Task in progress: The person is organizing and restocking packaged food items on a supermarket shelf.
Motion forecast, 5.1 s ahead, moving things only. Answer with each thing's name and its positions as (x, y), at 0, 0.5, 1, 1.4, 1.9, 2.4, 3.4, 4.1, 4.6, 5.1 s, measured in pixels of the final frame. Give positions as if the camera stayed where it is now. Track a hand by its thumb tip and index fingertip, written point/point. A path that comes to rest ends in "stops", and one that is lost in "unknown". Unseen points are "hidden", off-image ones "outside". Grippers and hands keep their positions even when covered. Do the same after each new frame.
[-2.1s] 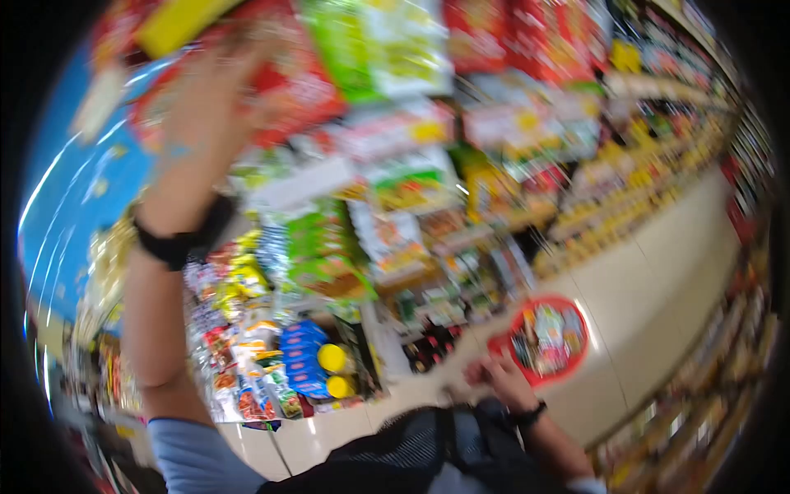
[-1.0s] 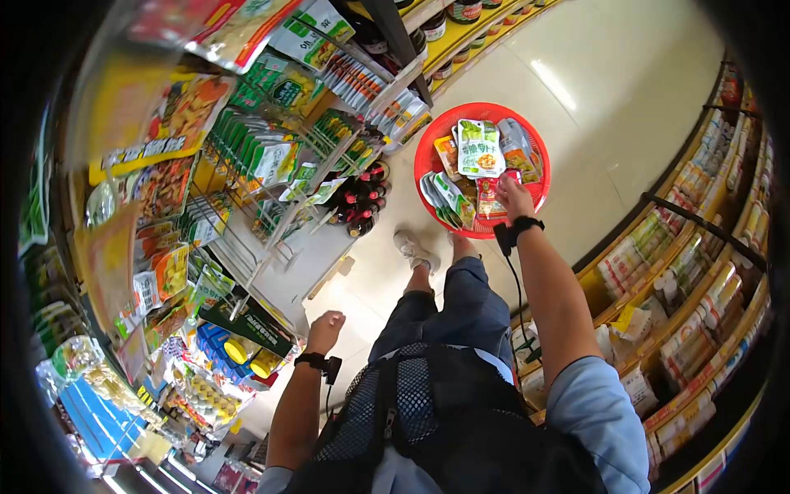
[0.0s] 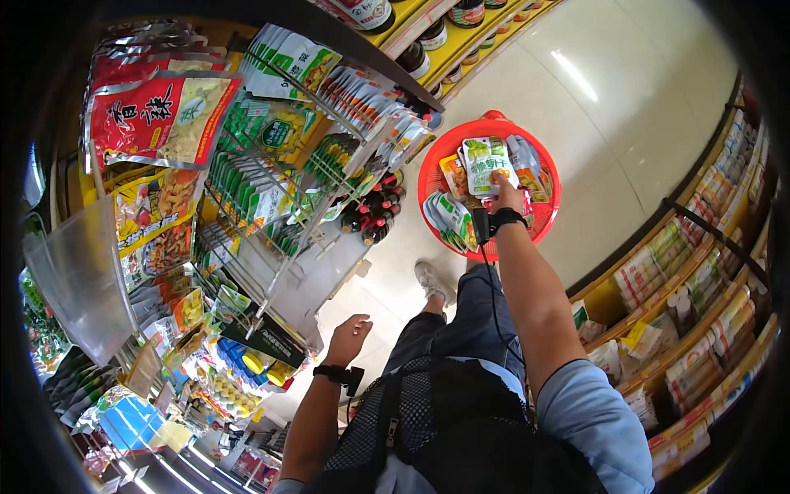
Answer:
white and green dried radish packet: (489, 165) (471, 159) (456, 206) (327, 346) (302, 418) (198, 443) (157, 417) (166, 417) (119, 368) (119, 368)
white and green dried radish packet: hidden hidden hidden hidden (291, 416) (329, 420) (294, 389) (298, 370) (292, 393) (268, 433)
left hand: (370, 325)/(367, 318) (375, 326)/(370, 319) (374, 296)/(374, 278) (321, 393)/(309, 364) (283, 456)/(280, 439) (198, 473)/(189, 464) (144, 445)/(136, 440) (144, 445)/(139, 437) (194, 438)/(191, 434) (260, 437)/(243, 406)
right hand: (494, 174)/(502, 174) (463, 178)/(481, 169) (472, 241)/(476, 214) (362, 402)/(342, 363) (304, 435)/(296, 417) (308, 449)/(298, 421) (286, 388)/(279, 363) (284, 368)/(277, 346) (281, 391)/(277, 367) (251, 417)/(263, 405)

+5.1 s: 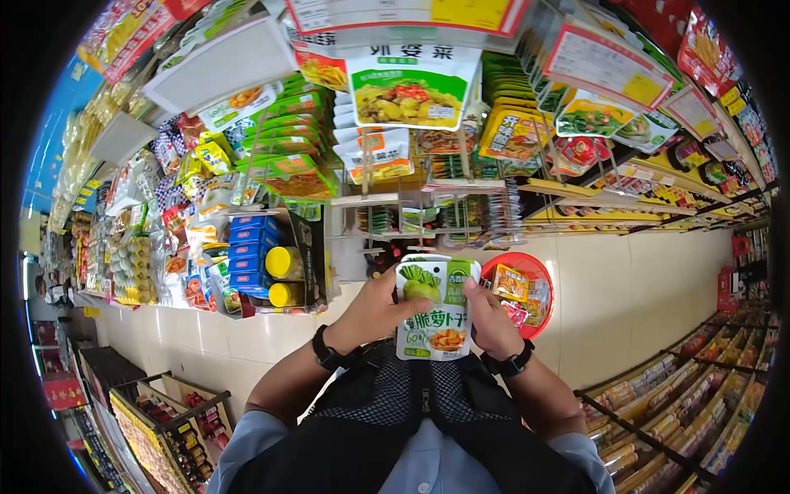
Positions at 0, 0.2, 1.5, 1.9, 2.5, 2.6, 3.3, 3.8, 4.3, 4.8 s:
white and green dried radish packet: (433, 309) (415, 307) (188, 162) (184, 161) (200, 53) (200, 53) (200, 53) hidden hidden hidden
white and green dried radish packet: hidden (466, 299) (459, 290) (456, 291) (448, 299) (441, 300) (311, 271) (198, 175) (195, 174) (204, 131)
left hand: (431, 306)/(424, 272) (410, 301)/(407, 272) (137, 154)/(142, 139) (136, 154)/(138, 137) (321, 264)/(320, 251) (376, 288)/(378, 264) (271, 243)/(281, 236) (141, 151)/(144, 129) (136, 148)/(139, 129) (168, 95)/(165, 80)
right hand: (468, 279)/(441, 286) (456, 301)/(449, 289) (472, 278)/(466, 266) (470, 280)/(465, 269) (466, 283)/(457, 280) (461, 282)/(450, 281) (434, 306)/(420, 302) (462, 294)/(451, 296) (463, 281)/(452, 285) (463, 279)/(453, 283)

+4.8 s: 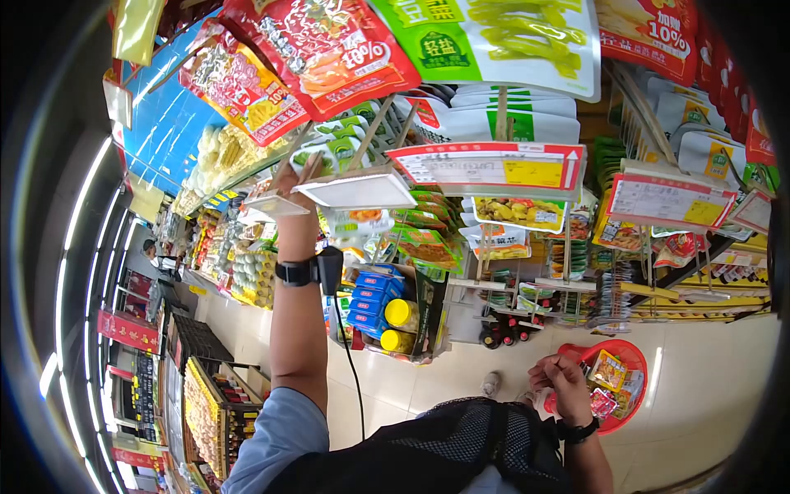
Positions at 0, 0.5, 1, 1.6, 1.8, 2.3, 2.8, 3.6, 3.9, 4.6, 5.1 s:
white and green dried radish packet: (346, 204) hidden hidden hidden hidden hidden hidden (366, 188) stops
small red snack packet: (601, 404) (601, 404) (601, 404) (610, 403) (608, 403) (606, 404) (623, 414) (586, 382) (633, 351) (678, 307) (681, 313)
small red snack packet: hidden hidden hidden hidden hidden hidden hidden (613, 420) (621, 429) (633, 412) (631, 406)
left hand: (314, 167)/(309, 152) (469, 362)/(468, 357) (441, 396)/(434, 394) (511, 412)/(509, 406) (492, 409)/(488, 404) (497, 404)/(492, 401) (531, 402)/(529, 395) (589, 389)/(600, 370) (637, 347)/(643, 340) (679, 308)/(679, 299) (678, 308)/(684, 287)
right hand: (550, 365)/(541, 367) (559, 408)/(557, 415) (560, 470)/(556, 475) (597, 402)/(617, 409) (597, 403)/(615, 410) (598, 404)/(608, 410) (620, 412)/(621, 408) (617, 409)/(626, 390) (628, 421)/(637, 405) (641, 403)/(644, 394) (636, 399)/(638, 388)

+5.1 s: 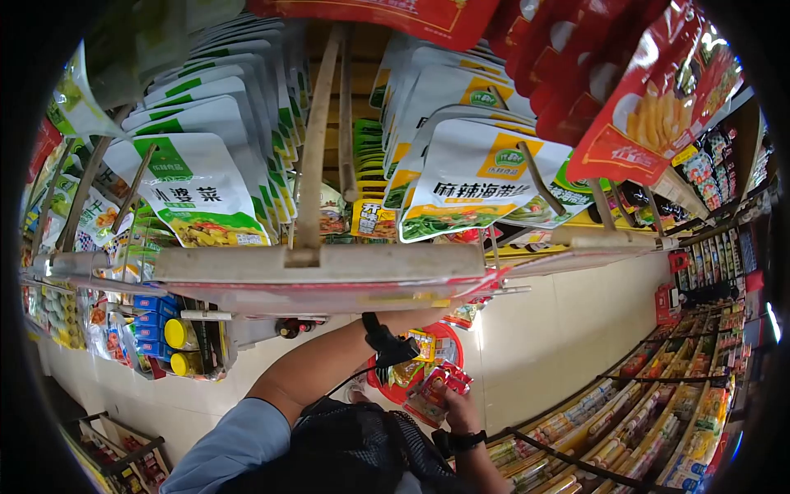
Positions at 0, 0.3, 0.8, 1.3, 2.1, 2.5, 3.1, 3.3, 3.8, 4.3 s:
small red snack packet: (469, 304) (466, 283) (460, 247) (460, 247) hidden hidden hidden hidden hidden hidden
small red snack packet: (437, 393) (438, 392) (408, 388) (392, 382) (474, 306) (471, 304) (468, 277) (460, 262) stops
small red snack packet: hidden hidden hidden (439, 378) (447, 386) (444, 380) (442, 384) (440, 386) (410, 383) (470, 315)
left hand: (465, 299)/(470, 277) (458, 272)/(445, 247) (419, 389)/(424, 370) (399, 368)/(402, 357) (476, 288)/(475, 268) (470, 286)/(473, 264) (468, 275)/(458, 255) (458, 287)/(434, 265) (411, 386)/(415, 376) (469, 304)/(473, 293)
right hand: (440, 385)/(441, 372) (442, 383)/(442, 371) (439, 365)/(412, 364) (447, 376)/(445, 365) (457, 382)/(456, 373) (454, 378)/(452, 370) (451, 382)/(449, 374) (449, 383)/(447, 374) (416, 390)/(414, 380) (436, 389)/(429, 387)

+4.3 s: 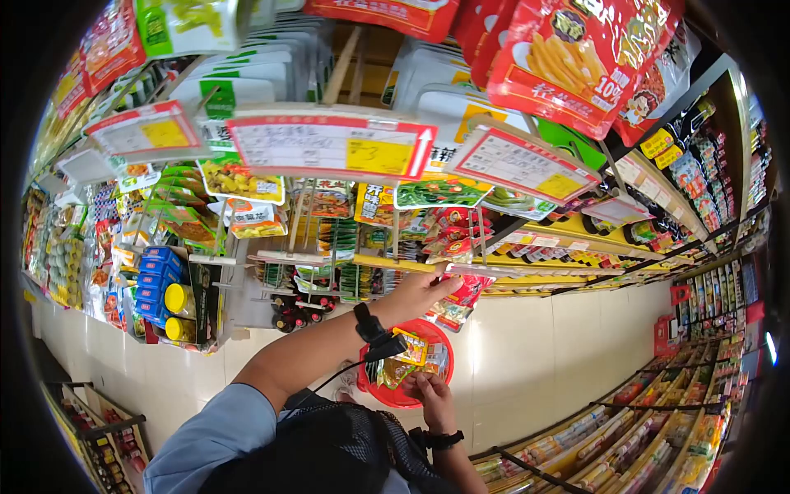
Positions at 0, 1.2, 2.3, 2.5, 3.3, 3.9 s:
small red snack packet: (458, 298) (453, 258) stops
yellow pickled vegetable packet: hidden (422, 345) (409, 346) (408, 346) (378, 368) (364, 370)
left hand: (457, 285)/(462, 277) (415, 307)/(409, 285) (294, 391)/(289, 388) (290, 389)/(285, 385) (377, 368)/(383, 354) (359, 380)/(352, 345)
right hand: (421, 378)/(415, 376) (426, 374)/(420, 371) (408, 347)/(403, 353) (405, 347)/(402, 349) (384, 385)/(382, 370) (373, 381)/(377, 360)

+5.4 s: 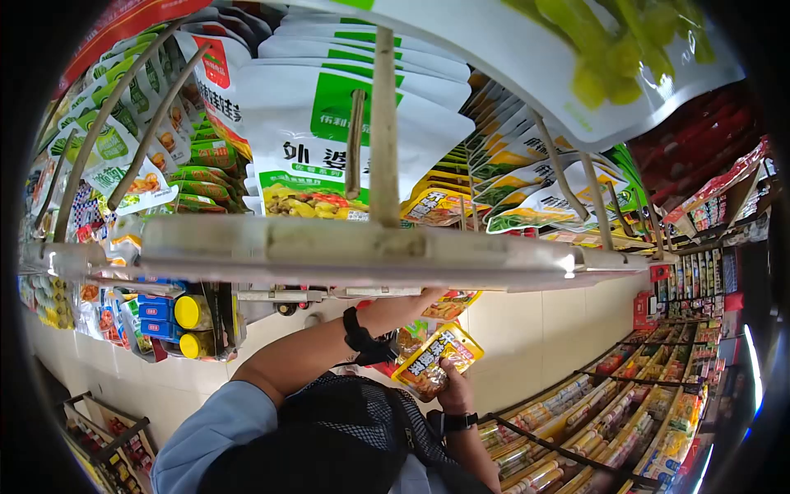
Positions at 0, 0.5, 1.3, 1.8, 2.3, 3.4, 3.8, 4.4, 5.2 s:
yellow pickled vegetable packet: (452, 300) (447, 268) (446, 227) (446, 227) (446, 227) hidden hidden hidden hidden
yellow pickled vegetable packet: (437, 359) (436, 356) (421, 362) (414, 359) (408, 323) (449, 250) (452, 243) stops
yellow pickled vegetable packet: hidden hidden hidden hidden (434, 358) (427, 350) (427, 355) (413, 356) (449, 289)
left hand: (443, 292)/(448, 278) (441, 255)/(441, 249) (427, 362)/(424, 348) (423, 359)/(418, 340) (415, 311)/(417, 307) (451, 262)/(439, 246) (407, 344)/(403, 324) (421, 351)/(424, 343) (450, 284)/(451, 275)
right hand: (446, 361)/(443, 348) (445, 356)/(444, 343) (442, 355)/(431, 347) (443, 364)/(439, 345) (442, 359)/(441, 344) (436, 352)/(433, 342) (439, 355)/(434, 342) (471, 348)/(449, 342) (463, 350)/(451, 347)

